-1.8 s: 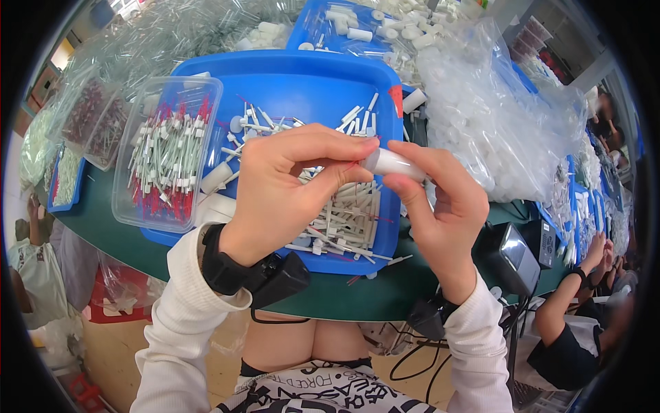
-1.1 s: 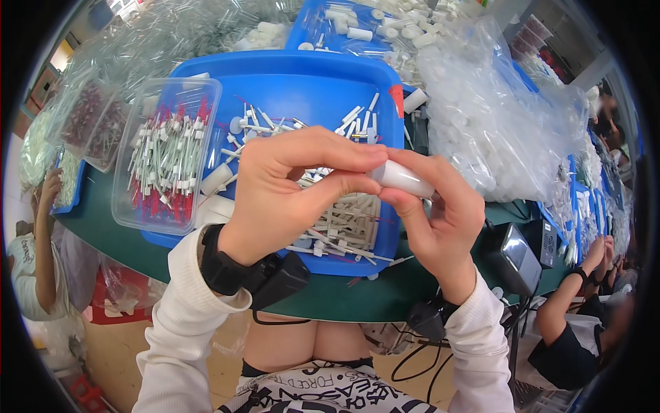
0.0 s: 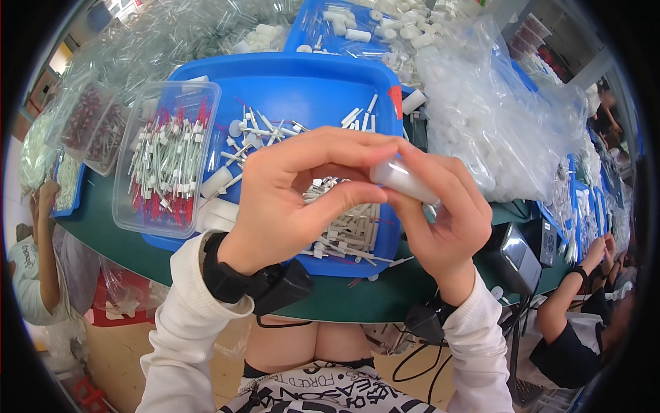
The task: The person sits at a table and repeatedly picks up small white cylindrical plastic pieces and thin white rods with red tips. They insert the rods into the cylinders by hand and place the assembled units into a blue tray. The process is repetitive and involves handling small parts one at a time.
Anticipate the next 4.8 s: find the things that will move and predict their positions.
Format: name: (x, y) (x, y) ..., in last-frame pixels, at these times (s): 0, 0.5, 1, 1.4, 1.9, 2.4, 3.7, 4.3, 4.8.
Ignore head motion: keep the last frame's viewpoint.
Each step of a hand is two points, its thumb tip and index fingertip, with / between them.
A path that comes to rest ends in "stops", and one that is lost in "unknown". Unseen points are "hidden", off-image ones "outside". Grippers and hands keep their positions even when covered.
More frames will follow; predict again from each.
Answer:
white cylinder in clear capped casing: (403, 180) (394, 172) (400, 182) (404, 170) (402, 181) (406, 191) (275, 302) (196, 302) hidden
left hand: (369, 189)/(386, 157) (359, 183)/(367, 146) (355, 189)/(365, 164) (365, 179)/(368, 144) (359, 187)/(373, 162) (381, 184)/(376, 130) (274, 328)/(230, 290) (190, 300)/(186, 292) (238, 282)/(232, 282)
right hand: (388, 187)/(404, 144) (390, 190)/(398, 149) (390, 195)/(396, 160) (396, 193)/(399, 166) (392, 191)/(400, 159) (444, 148)/(367, 215) (293, 324)/(297, 312) (297, 330)/(293, 324) (343, 341)/(339, 333)

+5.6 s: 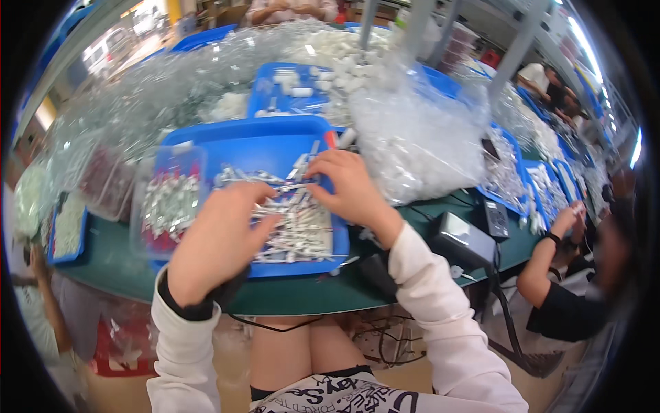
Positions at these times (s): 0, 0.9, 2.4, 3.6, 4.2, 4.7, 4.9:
thin white rod with cap and red wires: hidden hidden hidden (300, 143) (286, 139) (231, 127) (259, 130)
white cylinder sleeve: hidden hidden hidden hidden (298, 100) (319, 131) (328, 171)
white cylinder sleeve: hidden hidden hidden hidden hidden (298, 123) (290, 172)
left hand: (272, 221)/(270, 198) (270, 163)/(262, 164) (227, 218)/(234, 199) (274, 145)/(282, 141) (260, 141)/(272, 135) (212, 137)/(215, 131) (238, 136)/(240, 127)
right hand: (314, 188)/(311, 176) (317, 187)/(310, 173) (302, 193)/(300, 186) (345, 80)/(342, 69) (293, 115)/(296, 95) (302, 144)/(301, 114) (316, 174)/(319, 124)

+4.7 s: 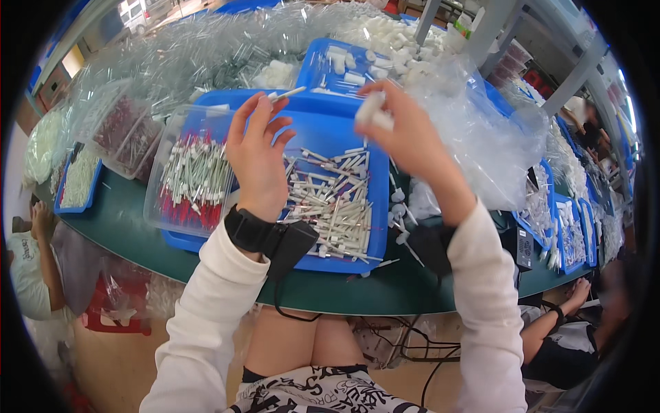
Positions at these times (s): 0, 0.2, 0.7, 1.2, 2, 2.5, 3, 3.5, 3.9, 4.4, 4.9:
thin white rod with cap and red wires: (286, 95) (318, 105) (363, 140) (373, 150) (347, 153) (349, 140) (360, 142) (373, 152) (369, 147) (376, 165) (381, 165)
white cylinder sleeve: (381, 120) (384, 165) (403, 167) (409, 158) (385, 166) (395, 166) (394, 164) (403, 168) (403, 165) (396, 177) (391, 175)
white cylinder sleeve: (368, 107) (352, 159) stops
left hand: (264, 102)/(266, 96) (295, 106)/(296, 97) (353, 153)/(351, 128) (346, 140)/(349, 126) (335, 133)/(320, 117) (320, 125)/(323, 124) (328, 129)/(332, 128) (346, 146)/(348, 141) (339, 136)/(346, 134) (350, 168)/(346, 159) (360, 166)/(356, 157)
right hand: (361, 130)/(364, 98) (369, 165)/(384, 113) (392, 168)/(404, 150) (398, 170)/(404, 146) (398, 165)/(381, 153) (391, 170)/(382, 155) (392, 166)/(391, 153) (401, 169)/(402, 145) (398, 174)/(412, 156) (386, 192)/(399, 163) (383, 188)/(396, 162)

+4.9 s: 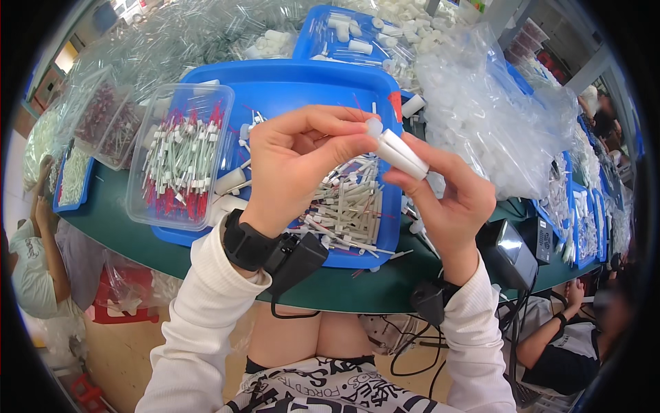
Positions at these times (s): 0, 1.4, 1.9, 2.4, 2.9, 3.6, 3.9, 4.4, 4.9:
white cylinder sleeve: (402, 155) (341, 101) (354, 123) (359, 131) (377, 125) (390, 137) (388, 138) (399, 144) (395, 152)
clear plastic tube casing: hidden hidden (406, 130) (401, 132) (388, 129) (393, 138) (390, 139) (400, 145) (396, 153)
left hand: (364, 144)/(359, 133) (327, 108)/(326, 92) (345, 126)/(341, 111) (347, 131)/(348, 121) (338, 126)/(341, 103) (350, 142)/(355, 120) (351, 144)/(356, 121) (356, 148)/(366, 125) (360, 158)/(364, 129)
right hand: (392, 171)/(408, 139) (361, 173)/(363, 150) (399, 150)/(406, 119) (394, 152)/(404, 124) (393, 150)/(402, 122) (393, 148)/(389, 122) (386, 151)/(385, 128) (395, 152)/(398, 127) (376, 165)/(388, 133)

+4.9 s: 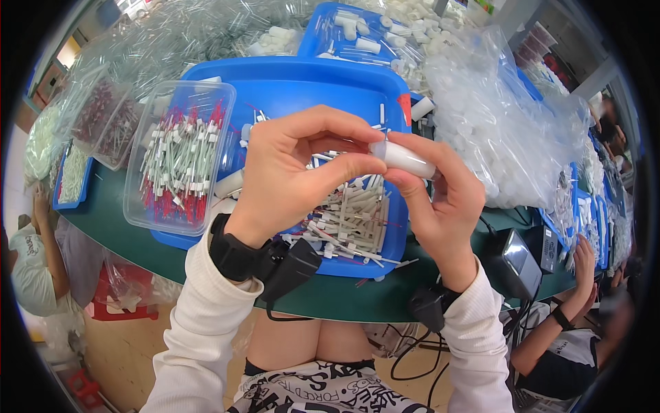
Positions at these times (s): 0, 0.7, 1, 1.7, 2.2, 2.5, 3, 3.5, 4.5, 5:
white cylinder sleeve: (405, 160) (405, 155) (405, 166) (407, 171) (410, 154) (406, 164) (374, 192) (408, 208) (385, 190) (380, 221)
clear plastic tube casing: (406, 161) (406, 156) (406, 167) (408, 172) (412, 155) (408, 165) (374, 194) (408, 209) (385, 192) (380, 223)
left hand: (369, 165)/(374, 134) (372, 164)/(378, 132) (363, 170)/(370, 149) (362, 168)/(380, 147) (368, 156)/(377, 117) (360, 165)/(368, 142) (374, 173)/(376, 135) (368, 148)/(392, 172) (410, 221)/(413, 177) (395, 233)/(416, 189)
right hand: (385, 173)/(399, 139) (389, 173)/(397, 133) (385, 178)/(398, 144) (384, 180)/(399, 145) (397, 175)/(408, 134) (389, 181)/(401, 142) (413, 158)/(348, 179) (426, 170)/(406, 218) (444, 154)/(357, 186) (401, 163)/(348, 219)

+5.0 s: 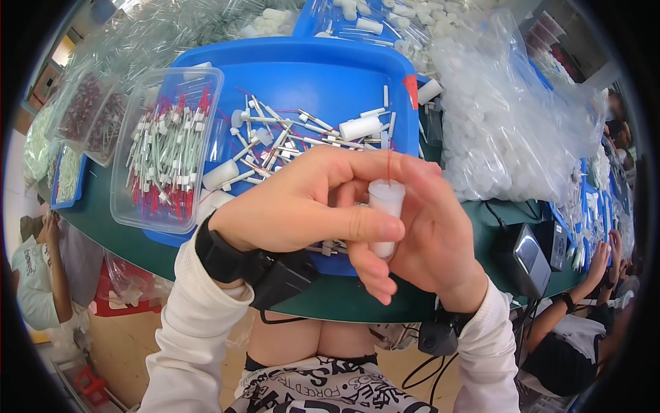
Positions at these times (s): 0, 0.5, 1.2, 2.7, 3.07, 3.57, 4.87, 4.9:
white cylinder sleeve: (385, 217) (388, 190) (402, 203) (414, 191) (416, 201) (394, 121) hidden hidden
clear plastic tube casing: (385, 219) (388, 192) (402, 205) (414, 193) (416, 202) (395, 121) hidden hidden
left hand: (402, 231)/(425, 179) (383, 198)/(399, 148) (402, 221)/(383, 194) (421, 225)/(422, 176) (415, 226)/(423, 208) (384, 146)/(386, 96) (247, 304)/(229, 281) (243, 310)/(233, 291)
right hand: (410, 149)/(349, 214) (438, 133)/(352, 166) (422, 145)/(371, 197) (434, 153)/(394, 229) (454, 149)/(414, 237) (448, 141)/(430, 112) (478, 147)/(467, 141) (471, 147)/(463, 140)

